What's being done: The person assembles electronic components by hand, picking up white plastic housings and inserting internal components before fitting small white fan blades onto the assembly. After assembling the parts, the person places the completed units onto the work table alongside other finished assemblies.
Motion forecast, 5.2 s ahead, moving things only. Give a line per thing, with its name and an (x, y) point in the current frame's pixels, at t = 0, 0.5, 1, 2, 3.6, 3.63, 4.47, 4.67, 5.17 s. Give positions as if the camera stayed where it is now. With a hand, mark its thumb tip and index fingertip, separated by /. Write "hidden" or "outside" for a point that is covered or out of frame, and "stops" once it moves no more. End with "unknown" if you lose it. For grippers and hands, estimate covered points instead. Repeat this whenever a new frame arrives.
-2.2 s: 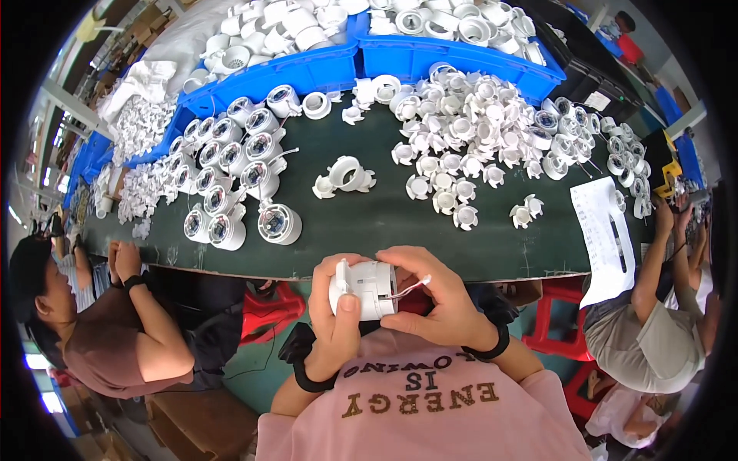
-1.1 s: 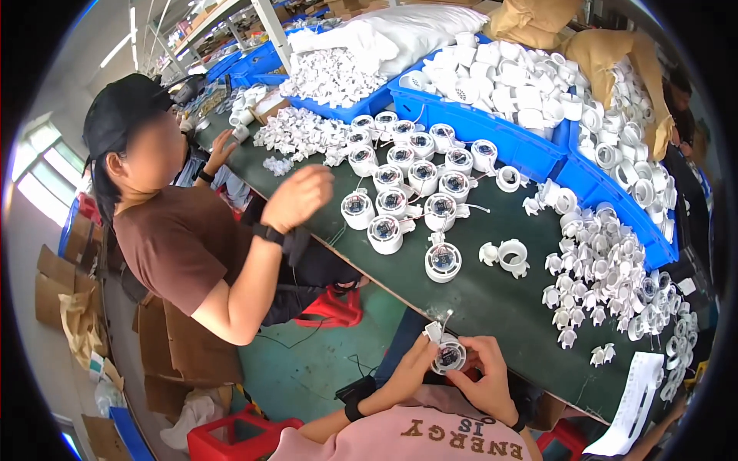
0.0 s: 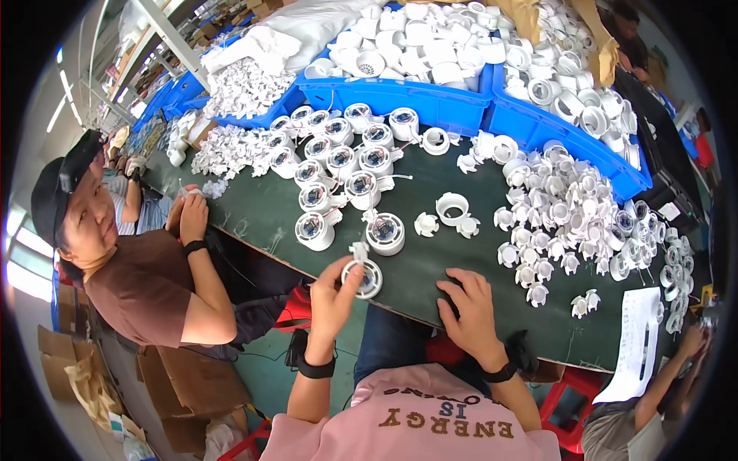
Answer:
assembled white motor unit: (362, 278) (338, 229) (330, 220) (316, 203) stops
assembled white motor unit: (384, 233) (375, 226) (336, 182) (347, 187) stops
assembled white motor unit: (314, 230) (305, 232) (278, 207) (300, 201) stops
round motor module with wire: hidden hidden hidden (619, 266) (579, 308) (578, 307) (483, 310) (461, 322) (467, 321)
small white fan blade: (580, 307) (580, 307) (580, 307) (580, 307) (580, 307) (580, 307) (448, 325) (438, 334) (456, 328)
white plastic ring sleeve: (452, 209) (452, 209) (452, 209) (452, 209) (452, 209) (452, 209) (452, 209) (458, 211) (473, 332)
left hand: (359, 268)/(354, 256) (385, 238)/(356, 202) (349, 189)/(314, 166) (451, 290)/(452, 276) (451, 292)/(453, 275) (451, 292)/(454, 275) (438, 298)/(471, 289) (425, 309)/(442, 289) (452, 314)/(459, 302)
right hand: (445, 303)/(444, 286) (441, 302)/(439, 288) (444, 295)/(442, 281) (619, 248)/(640, 251) (580, 317)/(587, 299) (578, 317)/(585, 299) (483, 270)/(481, 251) (457, 233)/(459, 230) (457, 340)/(477, 315)

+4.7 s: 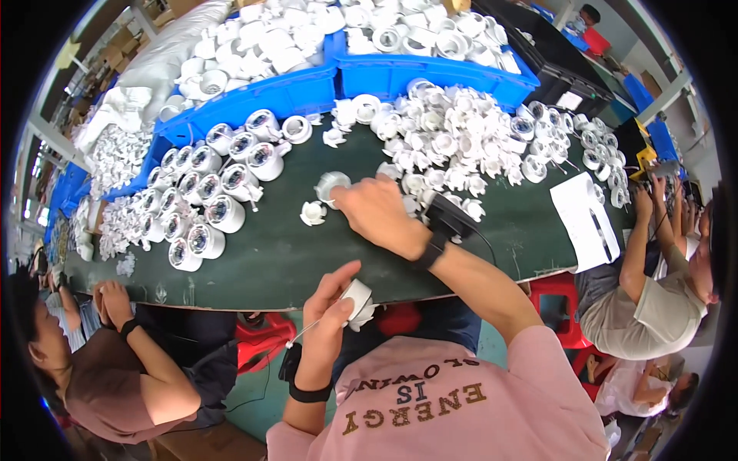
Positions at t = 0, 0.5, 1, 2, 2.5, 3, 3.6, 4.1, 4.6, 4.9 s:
round motor module with wire: (354, 300) (364, 298) (379, 311) (453, 277) (437, 284) (432, 298) (421, 293) (407, 292) (263, 283) (241, 273)
small white fan blade: (363, 313) (380, 299) hidden hidden hidden hidden hidden hidden hidden hidden
white plastic ring sleeve: (332, 188) (397, 298) (402, 308) (443, 273) (441, 273) (411, 290) (409, 295) hidden hidden hidden
white cylindrical housing with bracket: hidden hidden hidden hidden (212, 80) (351, 237) (387, 294) (390, 290) (262, 285) (246, 274)
round motor module with wire: (534, 169) (534, 169) (534, 169) (534, 169) (534, 169) (534, 169) (534, 169) (534, 169) (531, 168) (510, 191)
left hand: (337, 297)/(350, 268) (365, 289)/(368, 274) (378, 296)/(387, 283) (265, 87)/(235, 82) (201, 85)/(189, 83) (330, 245)/(330, 187) (384, 296)/(381, 258) (388, 299)/(375, 269) (264, 277)/(253, 264) (238, 265)/(223, 258)
right hand: (340, 208)/(342, 205) (383, 311)/(393, 278) (398, 320)/(399, 278) (436, 284)/(437, 252) (423, 290)/(440, 248) (420, 316)/(427, 256) (417, 323)/(421, 259) (397, 321)/(408, 264) (535, 177)/(533, 152) (512, 209)/(502, 181)

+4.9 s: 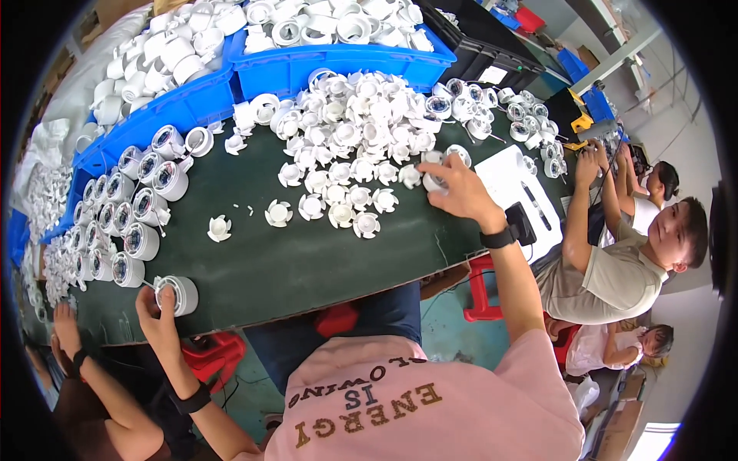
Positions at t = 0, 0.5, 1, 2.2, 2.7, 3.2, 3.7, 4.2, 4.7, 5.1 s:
round motor module with wire: (434, 175) (432, 172) (412, 174) (291, 249) (253, 309) (289, 268) (228, 302) (260, 326) (268, 338) (288, 343)
small white fan blade: (411, 175) (411, 175) (411, 175) (302, 265) (287, 319) (310, 276) (260, 292) hidden hidden hidden
white plastic ring sleeve: hidden hidden hidden hidden (290, 119) (328, 81) (286, 275) (303, 307) (316, 318) (322, 326)
round motor module with wire: (458, 158) (449, 156) (439, 154) stops
left hand: (165, 290)/(152, 284) (258, 289)/(246, 273) (270, 274)/(264, 264) (280, 232)/(317, 216) (274, 287)/(285, 275) (307, 236)/(311, 237) (252, 274)/(264, 265) (271, 306)/(283, 285) (273, 331)/(286, 291) (288, 334)/(295, 293)
right hand: (438, 193)/(424, 166) (434, 174)/(445, 178) (424, 180)/(419, 154) (320, 220)/(299, 204) (309, 114)/(304, 93) (341, 95)/(333, 83) (290, 306)/(285, 248) (301, 335)/(284, 273) (317, 347)/(285, 282) (323, 355)/(294, 289)

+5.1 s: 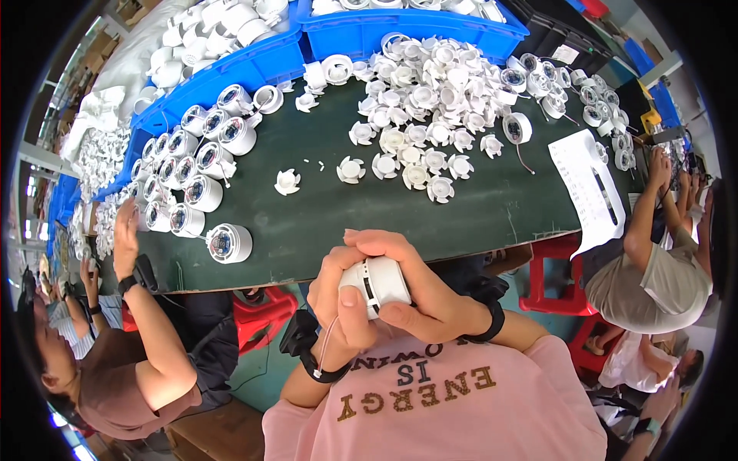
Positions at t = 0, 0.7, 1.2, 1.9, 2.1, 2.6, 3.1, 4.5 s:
round motor module with wire: (356, 292) (418, 232) (404, 240) (441, 227) (443, 244) (395, 293) (409, 254) (244, 230)
white plastic ring sleeve: (387, 285) (421, 220) (417, 227) (437, 212) (424, 236) (395, 299) hidden hidden
white cylindrical housing with bracket: hidden hidden hidden (273, 103) (362, 235) (369, 298) (389, 247) (249, 231)
round motor module with wire: (517, 128) (517, 128) (517, 128) (517, 128) (517, 128) (517, 128) (517, 128) (512, 155)
left hand: (351, 289)/(362, 248) (433, 253)/(403, 191) (215, 51)/(203, 50) (262, 61)/(280, 64) (367, 217)/(369, 184) (368, 321)/(367, 262) (391, 255)/(383, 218) (321, 255)/(324, 245)
right hand: (384, 315)/(363, 243) (407, 254)/(420, 199) (396, 251)/(408, 226) (429, 245)/(448, 193) (439, 283)/(450, 201) (403, 341)/(404, 256) (404, 289)/(422, 228) (511, 162)/(517, 135)

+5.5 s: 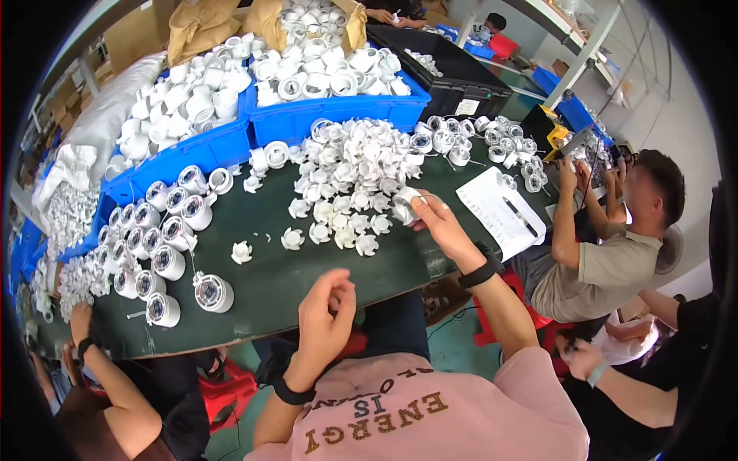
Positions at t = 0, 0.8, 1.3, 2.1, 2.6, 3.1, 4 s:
round motor module with wire: (408, 203) (280, 309) (295, 291) (336, 299) (351, 310) (395, 272) (393, 264)
small white fan blade: (402, 213) (293, 315) (310, 288) hidden hidden hidden hidden
white plastic ring sleeve: (276, 154) (289, 159) (342, 295) (353, 299) (366, 312) (387, 266) (381, 262)
left hand: (352, 290)/(348, 271) (267, 300)/(291, 289) (283, 273)/(300, 273) (321, 280)/(337, 285) (343, 294)/(351, 286) (343, 281)/(335, 228) (200, 102)/(178, 114)
right hand: (413, 202)/(408, 195) (297, 163)/(294, 159) (340, 305)/(343, 277) (356, 322)/(348, 285) (360, 339)/(346, 286) (365, 284)/(376, 256) (370, 269)/(377, 250)

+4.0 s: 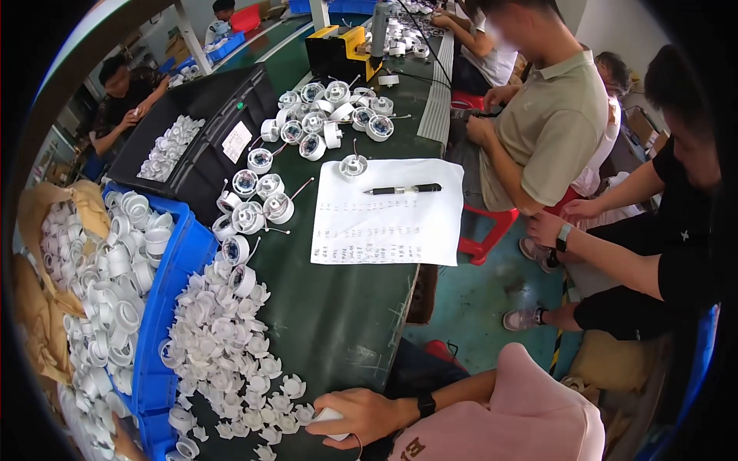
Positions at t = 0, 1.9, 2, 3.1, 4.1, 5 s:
round motor module with wire: (336, 428) outside outside outside outside outside
round motor module with wire: (242, 280) (242, 280) (242, 280) (242, 280) (306, 299) (309, 311)
left hand: (113, 412)/(117, 424) outside outside outside outside outside
right hand: (327, 437)/(313, 428) outside outside outside (315, 301)/(297, 276) (323, 320)/(293, 296)

